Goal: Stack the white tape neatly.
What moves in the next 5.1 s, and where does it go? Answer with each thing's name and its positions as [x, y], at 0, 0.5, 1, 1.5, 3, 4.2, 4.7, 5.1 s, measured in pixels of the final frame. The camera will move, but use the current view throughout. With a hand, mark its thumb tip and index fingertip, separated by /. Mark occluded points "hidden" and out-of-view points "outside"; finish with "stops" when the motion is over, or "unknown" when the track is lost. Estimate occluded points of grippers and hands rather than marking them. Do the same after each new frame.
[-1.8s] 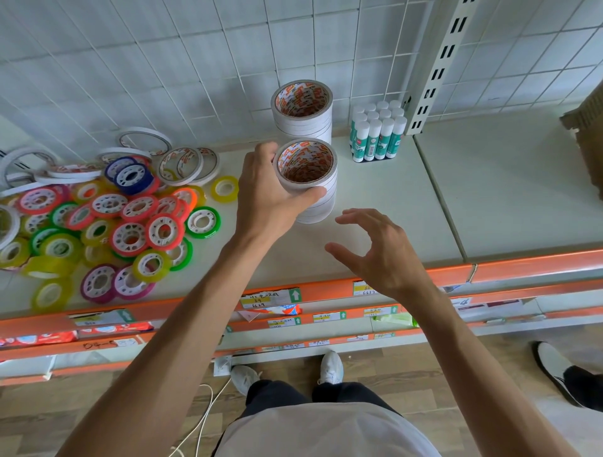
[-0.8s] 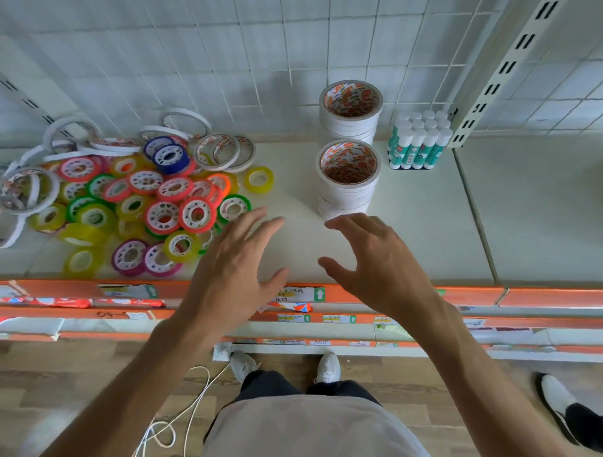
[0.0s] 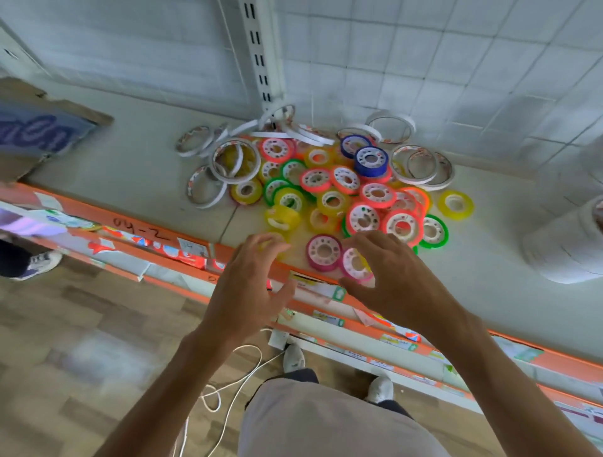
thin white tape roll: [206, 186] [206, 186] [203, 185] [188, 197] [493, 264] [519, 277] [532, 281] [537, 286]
thin white tape roll: [235, 161] [235, 161] [238, 158] [232, 168] outside outside outside outside
left hand: [293, 280]/[288, 249] [217, 212]/[194, 178] [214, 202]/[189, 166] [206, 215]/[178, 184] [514, 306]/[486, 230] [548, 318]/[504, 239] [562, 321]/[518, 241] [569, 327]/[520, 245]
right hand: [340, 282]/[343, 240] [273, 234]/[280, 208] [220, 187]/[242, 146] [214, 192]/[237, 137] [570, 282]/outside [598, 239]/outside [595, 241]/outside [590, 244]/outside

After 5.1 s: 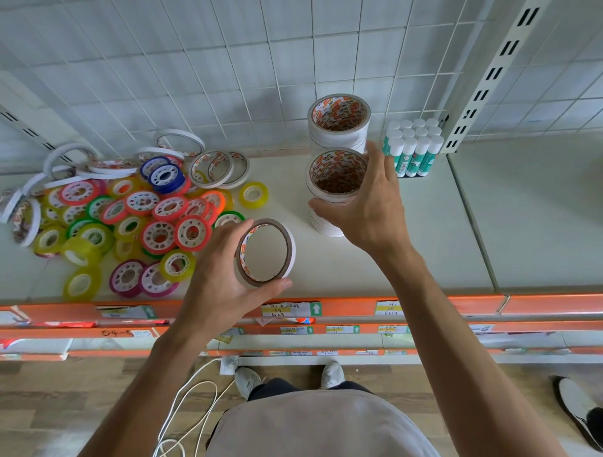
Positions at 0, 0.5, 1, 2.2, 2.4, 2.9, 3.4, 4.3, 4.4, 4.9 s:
thin white tape roll: [265, 252] [286, 249] [317, 181] [345, 165] [346, 165] [345, 167] [345, 167] [339, 168] stops
left hand: [288, 279]/[255, 220] [306, 278]/[275, 215] [334, 216]/[294, 151] [366, 192]/[332, 136] [371, 194]/[334, 140] [364, 194]/[324, 150] [363, 197]/[324, 146] [346, 205]/[318, 161] [346, 206]/[318, 160] [344, 217]/[316, 181]
right hand: [310, 202]/[365, 145] [309, 203]/[372, 141] [336, 237]/[387, 174] [361, 258]/[376, 232] [361, 256]/[375, 231] [364, 248]/[384, 218] [371, 218]/[396, 177] [359, 198]/[364, 162] [357, 201]/[365, 164] [349, 225]/[365, 196]

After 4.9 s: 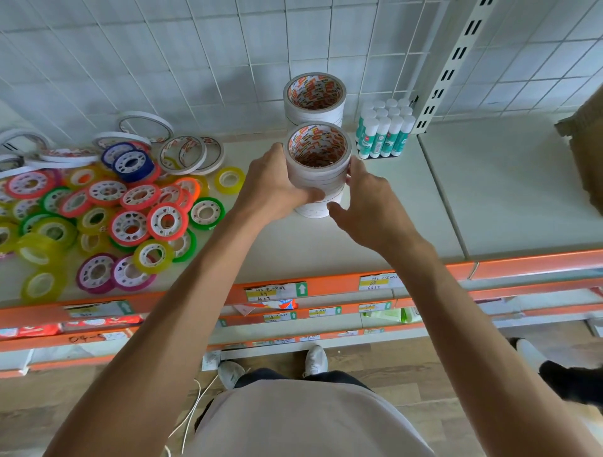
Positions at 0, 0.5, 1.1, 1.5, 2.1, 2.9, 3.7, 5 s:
thin white tape roll: hidden hidden hidden hidden outside outside outside [140, 243]
left hand: [325, 196]/[295, 162] [327, 199]/[297, 163] [316, 211]/[296, 181] [295, 224]/[279, 178] [137, 280]/[126, 248] outside outside [40, 277]/[36, 215]
right hand: [330, 205]/[345, 175] [328, 209]/[347, 182] [322, 218]/[341, 191] [329, 229]/[353, 201] [180, 255]/[178, 228] [14, 240]/[14, 210] outside [102, 268]/[157, 207]

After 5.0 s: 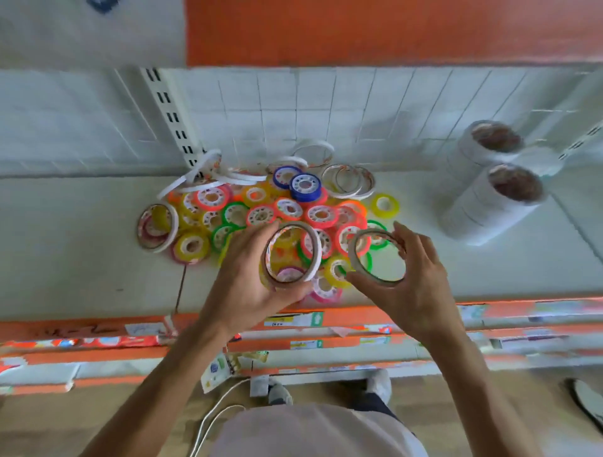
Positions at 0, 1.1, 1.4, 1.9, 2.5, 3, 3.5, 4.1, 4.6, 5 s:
thin white tape roll: [292, 253] [517, 227] [514, 234] [512, 237] [504, 241] [543, 169] [520, 130] [509, 132] [508, 131] [501, 132]
thin white tape roll: [379, 257] [521, 175] [522, 179] stops
left hand: [311, 283]/[282, 226] [509, 252]/[451, 208] [508, 256]/[452, 215] [511, 261]/[455, 217] [509, 264]/[456, 219] [551, 202]/[496, 152] [543, 144]/[490, 113] [530, 147]/[480, 123] [531, 148]/[482, 123] [550, 152]/[505, 110]
right hand: [348, 278]/[388, 226] [504, 190]/[542, 144] [505, 198]/[543, 146] [514, 193]/[554, 149] [503, 198]/[546, 152] [543, 221]/[568, 159] [574, 213]/[580, 179] [576, 207]/[583, 173] [567, 214]/[572, 179] [581, 209]/[590, 165]

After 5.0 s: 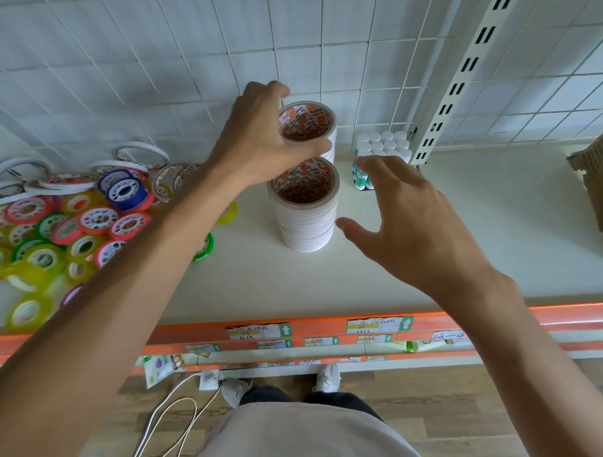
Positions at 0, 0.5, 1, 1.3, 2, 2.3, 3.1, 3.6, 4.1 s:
thin white tape roll: [172, 182] [172, 182] [164, 185] [166, 183] [205, 252] [214, 249] [280, 195] [299, 176] [300, 176]
thin white tape roll: [195, 183] [195, 183] [192, 183] [191, 183] [188, 183] [187, 185] [207, 194] [216, 192] [219, 194]
left hand: [327, 147]/[288, 97] [165, 259]/[149, 211] [53, 280]/[57, 236] [49, 277]/[60, 239] [198, 201]/[191, 197] [196, 198]/[193, 199] [208, 233]/[205, 218] [226, 222]/[191, 164] [231, 225]/[198, 179]
right hand: [341, 217]/[357, 161] [201, 247]/[201, 190] [147, 209]/[175, 179] [144, 201]/[179, 170] [181, 270]/[221, 236] [192, 268]/[231, 233] [253, 228]/[301, 168] [274, 201]/[326, 141] [275, 201]/[325, 139]

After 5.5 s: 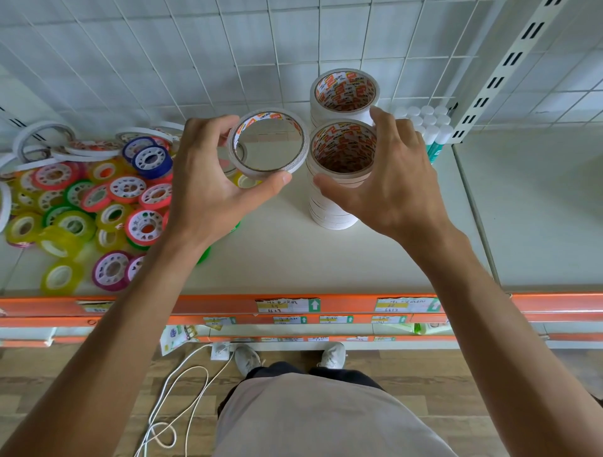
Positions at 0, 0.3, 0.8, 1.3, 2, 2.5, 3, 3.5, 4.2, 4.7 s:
thin white tape roll: [269, 142] [271, 142] [282, 129] [315, 147] [359, 86] [345, 83] stops
left hand: [282, 175]/[244, 126] [285, 175]/[245, 124] [295, 161]/[257, 111] [321, 187]/[292, 119] [324, 144]/[308, 72] [303, 129]/[285, 70] [301, 131]/[283, 68] [286, 136]/[267, 77] [257, 160]/[253, 113] [129, 211]/[131, 167]
right hand: [316, 177]/[373, 109] [319, 177]/[377, 111] [322, 188]/[381, 106] [357, 172]/[384, 93] [344, 128]/[379, 74] [325, 112]/[374, 67] [318, 107]/[367, 59] [319, 106]/[369, 52] [280, 158]/[319, 86] [156, 217]/[178, 169]

